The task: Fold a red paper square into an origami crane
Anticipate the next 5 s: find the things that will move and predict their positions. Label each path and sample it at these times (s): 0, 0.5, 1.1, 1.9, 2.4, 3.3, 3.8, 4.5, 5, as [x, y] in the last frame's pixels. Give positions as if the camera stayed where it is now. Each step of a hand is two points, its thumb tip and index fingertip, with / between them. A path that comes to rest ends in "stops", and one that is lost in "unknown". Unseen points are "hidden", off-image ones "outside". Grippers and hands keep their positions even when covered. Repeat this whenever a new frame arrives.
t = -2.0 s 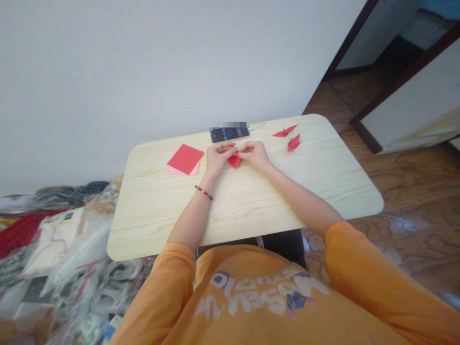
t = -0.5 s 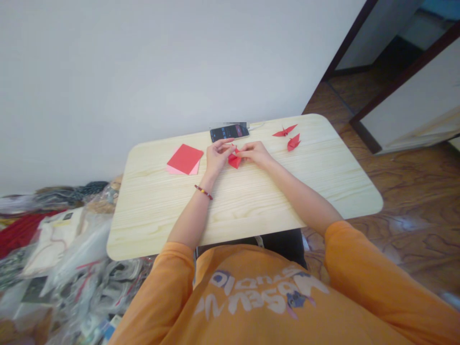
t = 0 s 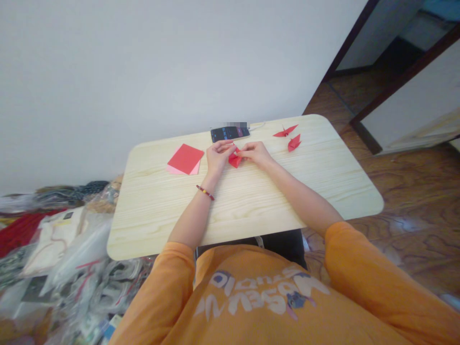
left hand: [237, 147]/[232, 142] [237, 147]/[232, 140] [238, 146]/[234, 139] [238, 149]/[234, 140] [237, 150]/[234, 141] [239, 152]/[237, 145] [238, 149]/[236, 149] [239, 151]/[236, 149] [232, 150]/[235, 152]

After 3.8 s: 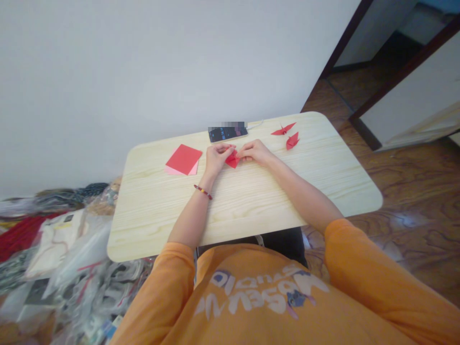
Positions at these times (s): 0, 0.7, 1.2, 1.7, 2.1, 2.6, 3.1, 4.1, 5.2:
red origami paper crane: [232, 158] [231, 158] [232, 159] [232, 159] [231, 158] [230, 157] [230, 155] [235, 146] [238, 148]
left hand: [236, 148]/[234, 148] [237, 150]/[235, 148] [230, 149]/[233, 152] [228, 143]/[232, 148] [237, 150]/[234, 150] [233, 149]/[232, 150] [230, 146]/[230, 147] [233, 145]/[232, 138] [236, 144]/[235, 146]
right hand: [235, 156]/[239, 157] [235, 155]/[238, 157] [234, 157]/[238, 158] [235, 158]/[237, 158] [234, 155]/[238, 156] [232, 153]/[237, 154] [233, 148]/[236, 152] [235, 144]/[239, 142] [238, 142]/[238, 143]

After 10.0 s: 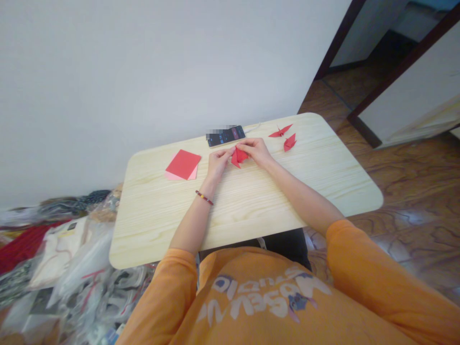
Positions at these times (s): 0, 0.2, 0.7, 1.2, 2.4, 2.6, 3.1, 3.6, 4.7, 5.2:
left hand: [236, 147]/[235, 155] [235, 148]/[235, 154] [236, 149]/[235, 154] [237, 149]/[236, 154] [237, 153]/[236, 155] [238, 153]/[235, 156] [238, 153]/[236, 156] [238, 151]/[236, 156] [233, 152]/[232, 150] [235, 150]/[229, 146]

